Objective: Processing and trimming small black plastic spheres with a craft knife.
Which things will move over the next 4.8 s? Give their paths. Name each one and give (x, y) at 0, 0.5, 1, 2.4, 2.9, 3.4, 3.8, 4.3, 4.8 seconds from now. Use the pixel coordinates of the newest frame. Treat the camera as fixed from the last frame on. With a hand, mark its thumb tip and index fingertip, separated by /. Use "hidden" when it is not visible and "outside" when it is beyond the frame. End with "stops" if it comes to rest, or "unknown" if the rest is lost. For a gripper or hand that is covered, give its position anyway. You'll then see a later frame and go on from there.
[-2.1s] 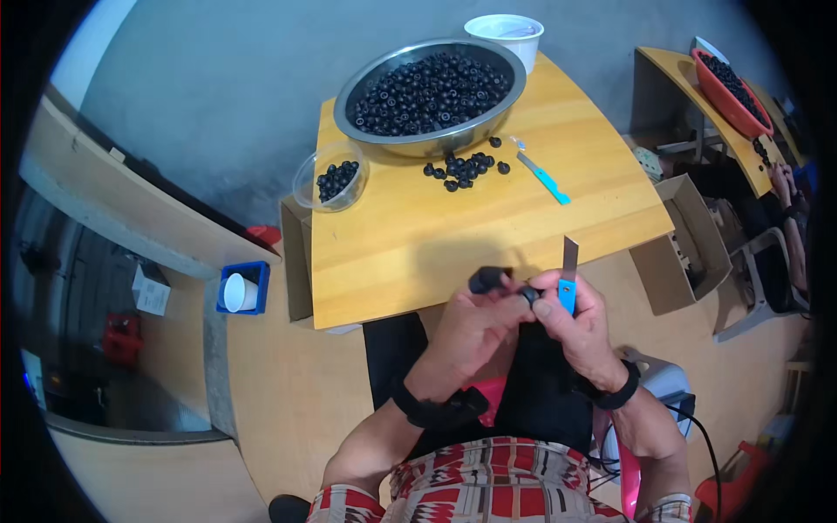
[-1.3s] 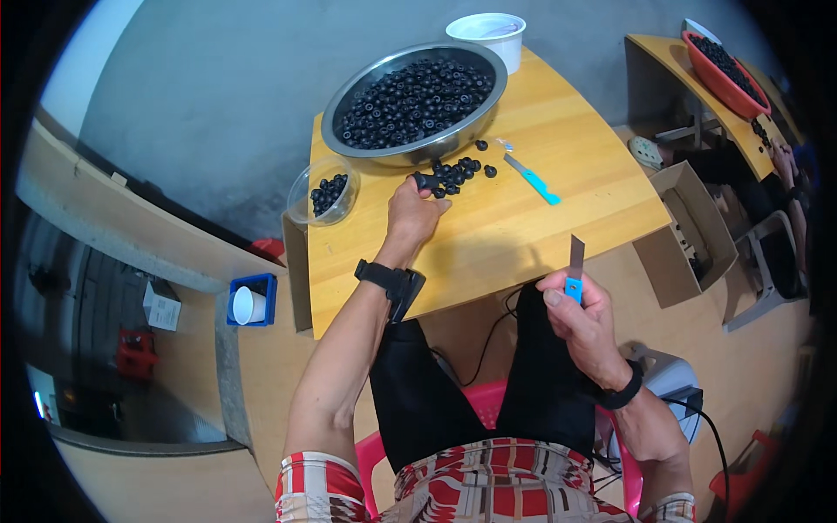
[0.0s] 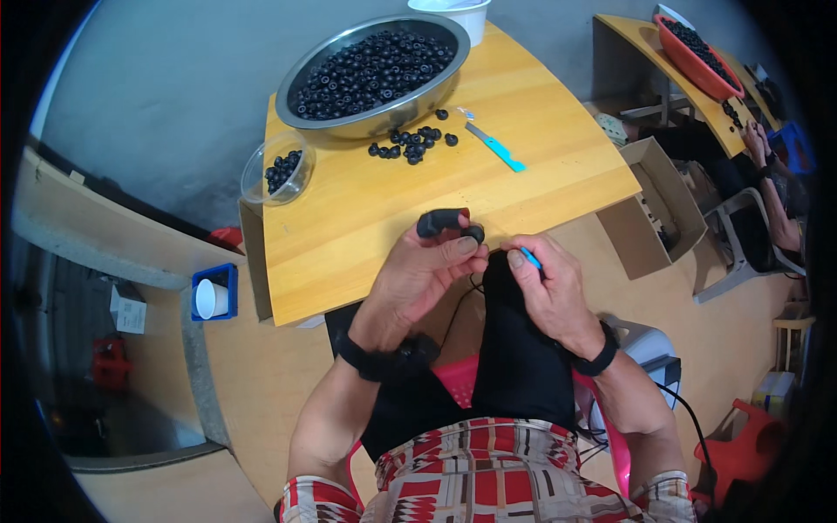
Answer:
blue-handled craft knife with wide blade: (523, 251) (518, 269) (518, 269) (526, 292) (526, 271) (521, 291) (511, 281) stops
small black plastic sphere: (473, 234) (495, 258) (493, 259) (496, 262) (491, 268) stops
left hand: (467, 236)/(468, 220) (480, 265)/(487, 242) (481, 266)/(488, 245) (492, 266)/(487, 254) (471, 262)/(478, 244) (472, 262)/(484, 247) (467, 272)/(477, 250) stops
right hand: (517, 253)/(514, 244) (518, 273)/(514, 251) (524, 271)/(513, 248) (515, 277)/(511, 259) (507, 274)/(505, 255) (507, 289)/(497, 275) (510, 289)/(504, 254) stops

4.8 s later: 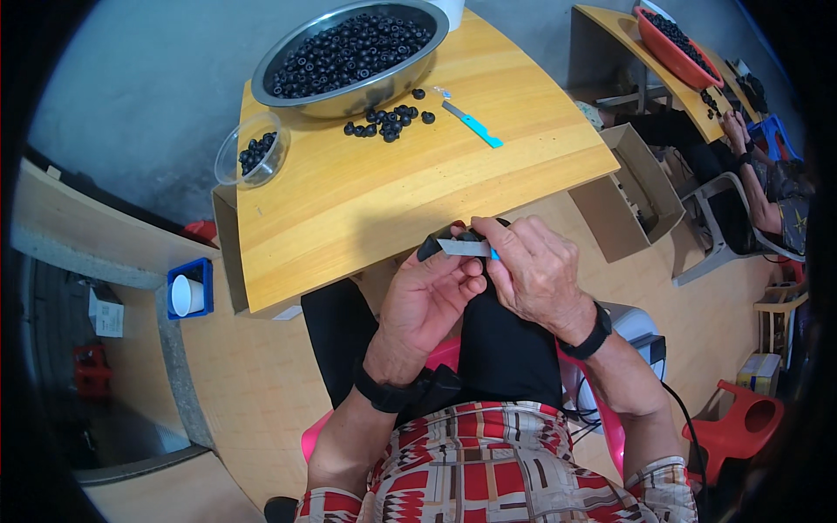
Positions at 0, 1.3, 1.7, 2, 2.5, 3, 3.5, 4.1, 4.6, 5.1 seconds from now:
blue-handled craft knife with wide blade: (490, 250) (540, 206) (523, 217) (526, 218) (519, 223) (514, 216) (506, 245) (505, 242) (501, 241) (528, 209)
small black plastic sphere: (468, 238) (329, 160) hidden hidden hidden hidden hidden hidden hidden hidden
small black plastic sphere: (349, 129) (349, 129) (349, 129) (347, 130) (345, 167) (449, 201) (472, 226) (479, 230) (482, 231) (481, 238)
small black plastic sphere: (360, 132) (360, 132) (360, 132) (359, 132) (359, 161) stops
left hand: (449, 249)/(458, 228) (313, 168)/(323, 165) (325, 126)/(323, 124) (347, 145)/(346, 129) (356, 181)/(342, 173) (443, 206)/(452, 182) (455, 227)/(467, 210) (462, 235)/(475, 218) (464, 237)/(477, 223) (467, 246)/(472, 225)
right hand: (492, 263)/(485, 221) (517, 212)/(499, 216) (503, 224)/(486, 232) (505, 225)/(488, 233) (496, 232)/(482, 242) (492, 224)/(481, 230) (502, 242)/(498, 225) (502, 242)/(498, 221) (500, 242)/(496, 221) (512, 216)/(505, 208)

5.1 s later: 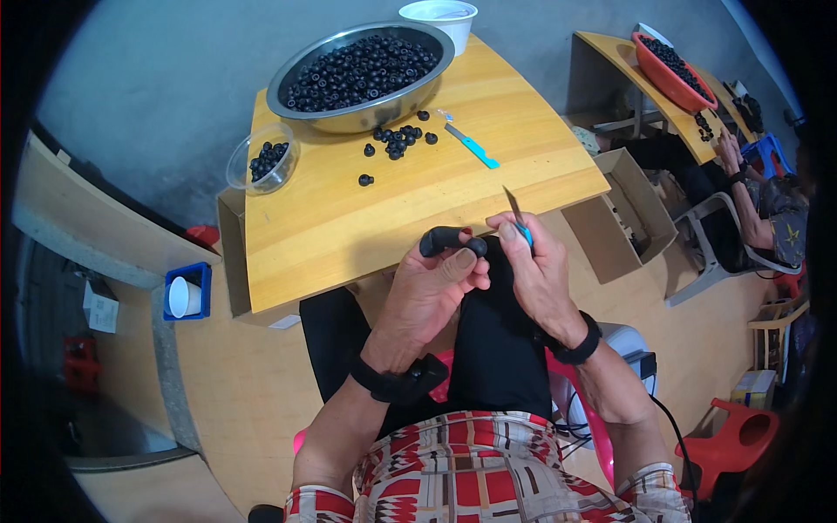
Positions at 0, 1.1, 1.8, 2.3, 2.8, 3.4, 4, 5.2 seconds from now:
blue-handled craft knife with wide blade: (521, 224) (505, 282) (496, 257) (521, 217) (513, 232) (514, 232) (508, 234) (484, 255)
small black plastic sphere: (366, 180) (366, 180) (366, 180) (366, 180) (366, 180) (366, 180) (409, 185) (461, 242)
left hand: (464, 254)/(468, 237) (454, 244)/(470, 232) (457, 253)/(471, 239) (461, 266)/(469, 250) (469, 265)/(474, 246) (327, 154)/(325, 154) (399, 183)/(406, 173) (437, 246)/(453, 236)
right hand: (506, 230)/(500, 223) (489, 267)/(484, 250) (497, 263)/(491, 228) (516, 229)/(512, 206) (486, 247)/(469, 244) (492, 245)/(478, 242) (489, 246)/(476, 243) (485, 260)/(480, 229)

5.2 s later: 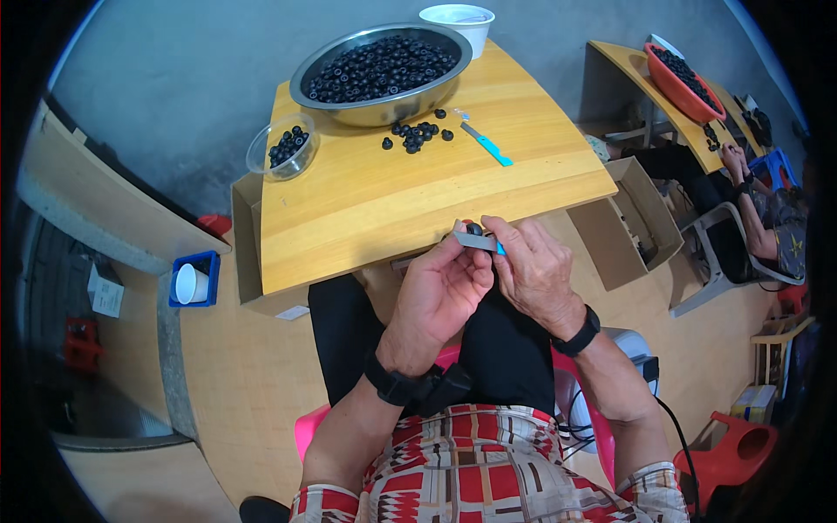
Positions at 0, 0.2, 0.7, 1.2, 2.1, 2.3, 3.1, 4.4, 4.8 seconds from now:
blue-handled craft knife with wide blade: (496, 245) (496, 244) (494, 246) (497, 228) (519, 221) (517, 217) (532, 223) (511, 233) (501, 243)
small black plastic sphere: (475, 230) (478, 232) (478, 234) (473, 241) (488, 245) (484, 244) hidden hidden hidden
small black plastic sphere: (387, 143) (387, 143) (387, 143) (387, 143) (387, 143) (387, 143) (387, 143) (474, 232) (472, 234)
left hand: (451, 234)/(467, 225) (457, 233)/(472, 228) (456, 237)/(477, 227) (456, 234)/(471, 231) (470, 247)/(476, 234) (466, 247)/(471, 233) (380, 136)/(372, 134) (460, 234)/(464, 220) (457, 239)/(460, 225)
right hand: (496, 250)/(492, 219) (496, 250)/(493, 218) (485, 258)/(494, 220) (503, 239)/(501, 214) (501, 227)/(483, 232) (499, 222)/(481, 225) (512, 226)/(496, 230) (500, 236)/(499, 223) (495, 246)/(494, 230)

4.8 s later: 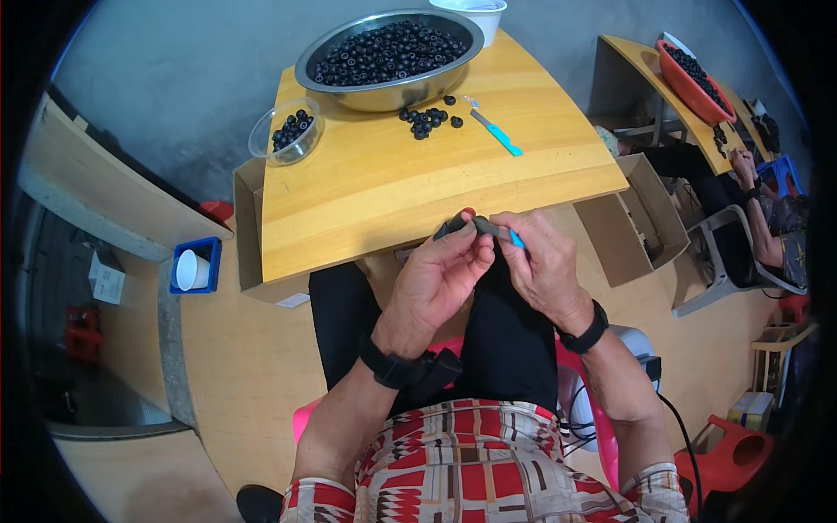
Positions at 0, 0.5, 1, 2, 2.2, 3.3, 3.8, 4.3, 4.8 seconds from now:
blue-handled craft knife with wide blade: (510, 235) (505, 239) (532, 204) (519, 229) (523, 232) (504, 248) stops
small black plastic sphere: (480, 225) (486, 231) (489, 243) (490, 239) (494, 243) (485, 235) stops
left hand: (464, 229)/(468, 216) (466, 236)/(472, 219) (469, 248)/(471, 231) (468, 231)/(476, 218) (468, 234)/(493, 233) (463, 243)/(481, 231) (462, 244)/(474, 230) stops
right hand: (503, 238)/(503, 221) (505, 245)/(503, 219) (528, 214)/(525, 199) (498, 244)/(488, 220) (501, 251)/(485, 227) (506, 259)/(496, 225) (504, 257)/(498, 226) (503, 261)/(497, 226) (512, 252)/(502, 222)

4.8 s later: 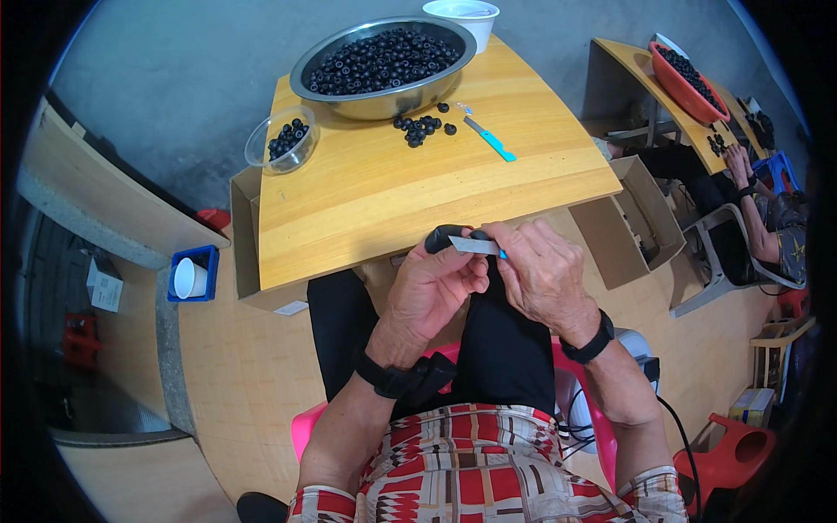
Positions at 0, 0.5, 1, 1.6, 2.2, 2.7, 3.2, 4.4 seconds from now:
blue-handled craft knife with wide blade: (498, 250) (496, 250) (526, 231) (524, 226) (524, 239) (517, 253) (511, 255) (542, 218)
small black plastic sphere: (479, 238) (477, 242) (485, 250) (490, 249) (492, 240) (496, 243) (491, 245) (335, 130)
left hand: (459, 244)/(469, 231) (458, 247)/(468, 237) (470, 257)/(476, 241) (475, 255)/(482, 241) (474, 246)/(482, 232) (470, 249)/(487, 233) (465, 249)/(486, 232) (321, 135)/(331, 134)
right hand: (507, 257)/(496, 227) (500, 255)/(493, 226) (506, 238)/(491, 232) (508, 239)/(488, 233) (520, 247)/(514, 227) (519, 258)/(509, 230) (514, 262)/(502, 230) (516, 230)/(502, 215)

